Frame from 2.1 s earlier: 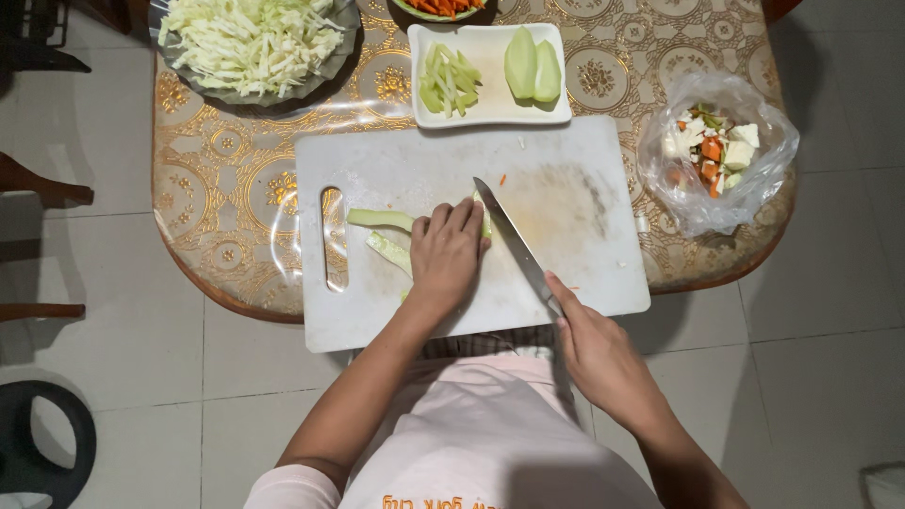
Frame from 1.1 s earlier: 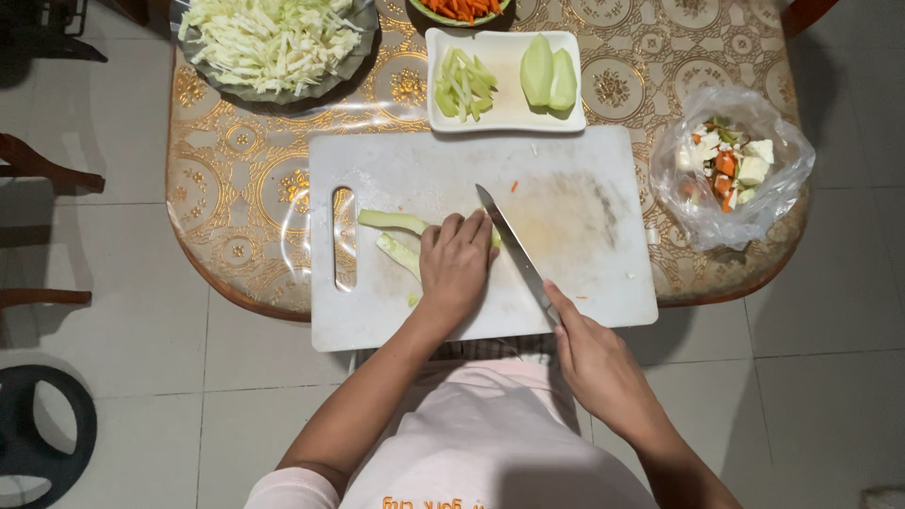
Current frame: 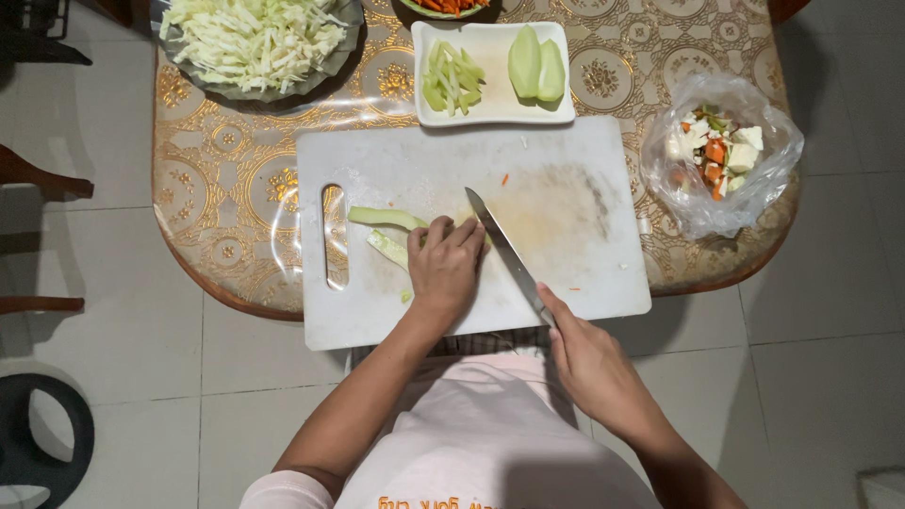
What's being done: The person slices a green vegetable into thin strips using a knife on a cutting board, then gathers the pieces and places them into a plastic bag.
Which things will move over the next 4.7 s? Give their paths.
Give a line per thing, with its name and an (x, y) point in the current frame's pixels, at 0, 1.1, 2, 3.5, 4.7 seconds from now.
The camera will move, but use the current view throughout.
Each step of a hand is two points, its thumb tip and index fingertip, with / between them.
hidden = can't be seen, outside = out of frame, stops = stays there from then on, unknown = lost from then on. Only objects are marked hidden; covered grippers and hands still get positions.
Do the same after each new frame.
kitchen knife: (509, 254) (489, 262) (500, 254) (507, 223) (507, 232)
long light green vegetable slice: (386, 216) (385, 217) (428, 204) (491, 232) (490, 232)
light green vegetable slice: (484, 242) (452, 256) (452, 256) hidden hidden
left hand: (484, 245)/(479, 224) (449, 233)/(450, 219) (426, 222)/(419, 179) (498, 258)/(483, 202) (494, 251)/(479, 207)
right hand: (553, 331)/(543, 277) (531, 339)/(522, 286) (536, 322)/(529, 273) (541, 297)/(535, 248) (549, 301)/(539, 251)

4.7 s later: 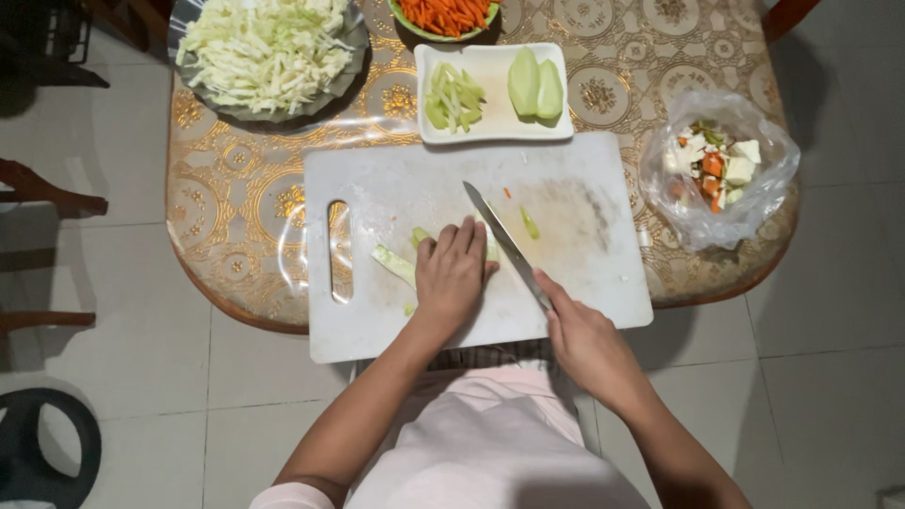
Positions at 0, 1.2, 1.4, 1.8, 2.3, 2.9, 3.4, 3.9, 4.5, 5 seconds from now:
kitchen knife: (508, 247) (524, 260) (516, 273) (491, 241) (524, 261) (502, 258) (511, 277) (509, 277) (511, 261) (531, 253)
left hand: (495, 266)/(480, 223) (491, 269)/(482, 234) (491, 269)/(480, 233) (492, 268)/(482, 236) (488, 261)/(485, 245) (490, 260)/(484, 244) (486, 262)/(484, 253) (481, 262)/(482, 253) (488, 259)/(490, 252) (492, 229)/(490, 215)
right hand: (549, 316)/(539, 266) (564, 330)/(554, 282) (563, 342)/(553, 292) (534, 315)/(524, 269) (566, 329)/(555, 282) (542, 329)/(534, 280) (554, 357)/(544, 306) (552, 357)/(545, 307) (548, 340)/(541, 289) (562, 327)/(560, 276)

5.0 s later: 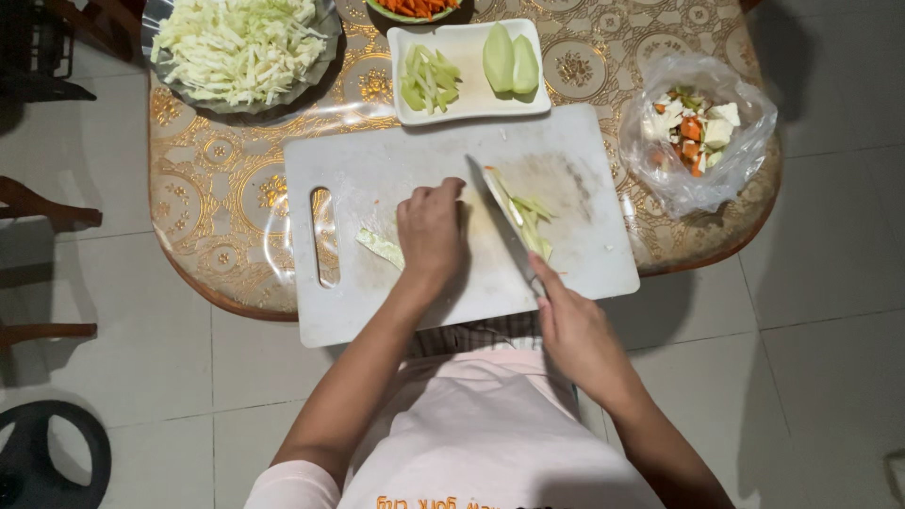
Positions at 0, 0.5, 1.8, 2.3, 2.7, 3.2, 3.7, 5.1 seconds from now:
kitchen knife: (506, 229) (524, 225) (531, 239) (527, 227) (520, 238) (498, 220) (507, 233) (497, 236)
left hand: (467, 208)/(464, 196) (456, 223)/(460, 206) (494, 258)/(478, 235) (486, 260)/(483, 220) (480, 259)/(483, 214) (485, 260)/(484, 220) (482, 250)/(481, 216) (481, 248)/(474, 211)
right hand: (541, 301)/(536, 250) (558, 296)/(552, 247) (561, 307)/(558, 261) (567, 291)/(558, 240) (574, 299)/(556, 253) (545, 288)/(531, 243) (555, 298)/(540, 252) (539, 307)/(528, 257)

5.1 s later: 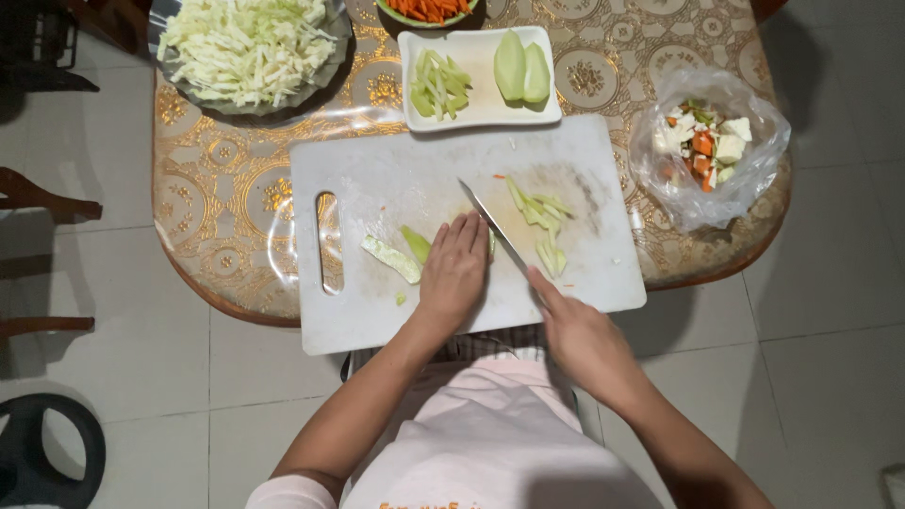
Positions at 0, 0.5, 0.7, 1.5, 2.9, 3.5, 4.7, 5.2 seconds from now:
kitchen knife: (502, 240) (502, 241) (514, 239) (485, 220) (504, 236) (469, 249) (518, 252) (504, 229)
short green vegetable slice: (416, 243) (416, 243) (416, 243) (416, 243) (416, 243) (423, 243) (492, 237) (484, 220)
light green vegetable slice: (491, 243) (488, 240) (487, 236) (487, 241) (498, 216) hidden hidden hidden
left hand: (486, 252)/(480, 215) (484, 251)/(478, 214) (484, 251)/(479, 219) (475, 249)/(479, 221) (477, 240)/(477, 232) (422, 246)/(414, 222) (489, 245)/(491, 217) (490, 244)/(490, 222)
right hand: (542, 314)/(533, 263) (544, 318)/(533, 269) (548, 308)/(542, 261) (517, 300)/(511, 250) (542, 312)/(535, 261) (511, 324)/(501, 273) (557, 324)/(550, 274) (544, 307)/(536, 255)

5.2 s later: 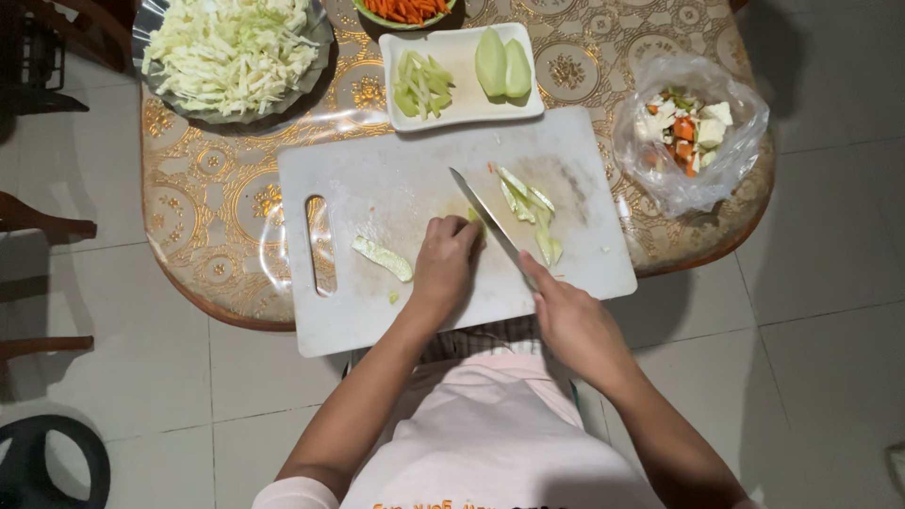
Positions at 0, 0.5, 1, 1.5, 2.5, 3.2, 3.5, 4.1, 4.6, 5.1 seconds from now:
kitchen knife: (493, 226) (504, 244) (471, 210) (512, 244) (503, 239) (520, 229) (512, 234) (507, 240) (493, 246) (465, 208)
pale whitish-green vegetable slice: (383, 257) (383, 257) (383, 257) (383, 257) (383, 257) (383, 257) (386, 251) (465, 239) (469, 246) (472, 244)
short green vegetable slice: (474, 219) (480, 233) (478, 233) (476, 232) (470, 240) hidden hidden hidden hidden hidden
left hand: (481, 242)/(480, 221) (475, 245)/(475, 224) (476, 243)/(477, 226) (473, 246)/(475, 229) (464, 249)/(462, 243) (465, 266)/(467, 259) (429, 251)/(434, 240) (458, 238)/(446, 213) (476, 269)/(461, 217) (479, 267)/(463, 218)
right hand: (537, 301)/(526, 251) (550, 310)/(537, 261) (509, 284)/(498, 236) (553, 313)/(544, 263) (541, 313)/(534, 263) (553, 297)/(548, 249) (549, 302)/(542, 253) (544, 311)/(537, 260) (537, 314)/(524, 264) (512, 279)/(499, 232)

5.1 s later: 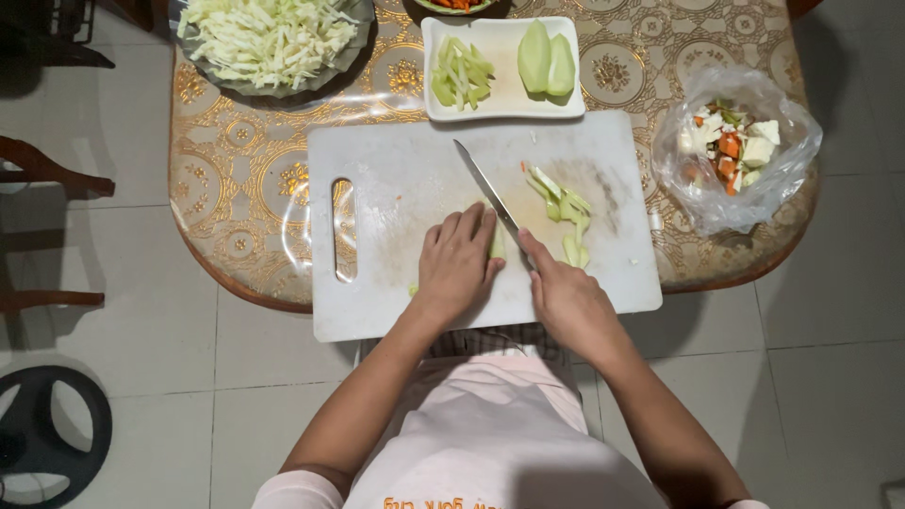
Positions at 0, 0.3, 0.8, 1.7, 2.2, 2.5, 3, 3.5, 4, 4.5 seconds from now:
kitchen knife: (493, 201) (515, 228) (520, 241) (517, 243) (487, 204) (523, 228) (514, 244) (505, 235) (518, 257) (494, 224)
left hand: (501, 263)/(490, 211) (500, 260)/(487, 208) (500, 260)/(485, 209) (495, 252)/(483, 208) (498, 252)/(486, 210) (496, 248)/(486, 212) (495, 244)/(486, 214) stops
right hand: (535, 278)/(526, 229) (557, 304)/(549, 254) (570, 319)/(555, 270) (560, 311)/(549, 261) (531, 291)/(521, 241) (561, 304)/(556, 256) (563, 319)/(552, 268) (551, 315)/(543, 262) (565, 334)/(556, 282) (538, 306)/(528, 255)

